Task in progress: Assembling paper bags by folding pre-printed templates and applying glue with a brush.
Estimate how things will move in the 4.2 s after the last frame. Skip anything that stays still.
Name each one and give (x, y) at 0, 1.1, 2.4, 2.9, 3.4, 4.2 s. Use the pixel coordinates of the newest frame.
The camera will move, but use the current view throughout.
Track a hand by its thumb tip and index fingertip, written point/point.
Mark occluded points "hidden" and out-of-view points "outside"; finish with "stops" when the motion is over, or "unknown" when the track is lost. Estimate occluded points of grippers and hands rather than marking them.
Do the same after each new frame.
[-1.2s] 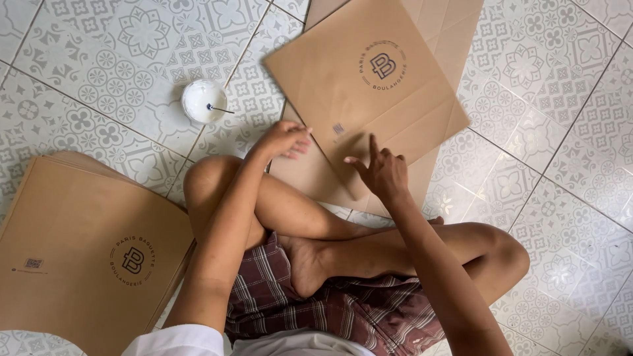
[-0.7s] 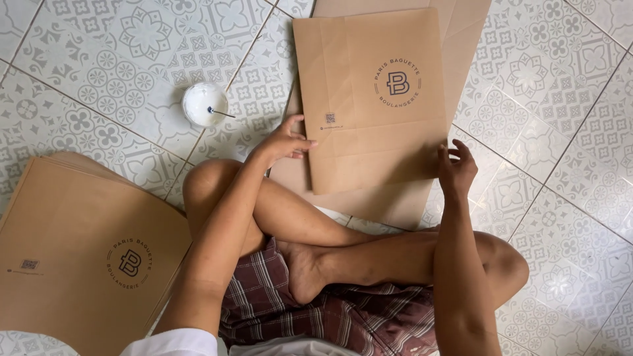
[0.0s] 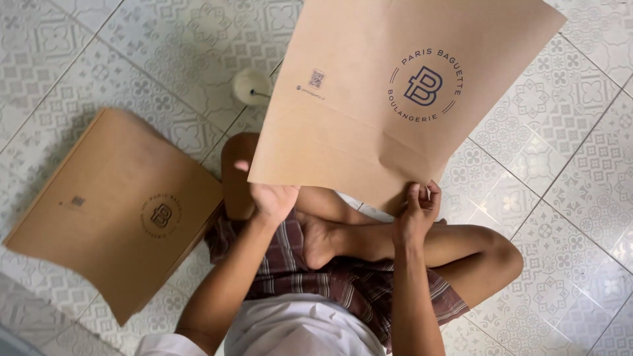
brown Paris Baguette paper bag: (391, 84) (116, 217) (114, 250) (99, 249) stops
left hand: (243, 164)/(271, 142) (21, 312)/(43, 294) (68, 316)/(28, 327) (48, 290)/(43, 279) (296, 191)/(302, 181) (299, 163)/(295, 145)
right hand: (420, 188)/(426, 183) (131, 210)/(143, 181) (116, 254)/(129, 219) (112, 246)/(119, 228) (410, 201)/(417, 195) (421, 206)/(439, 204)

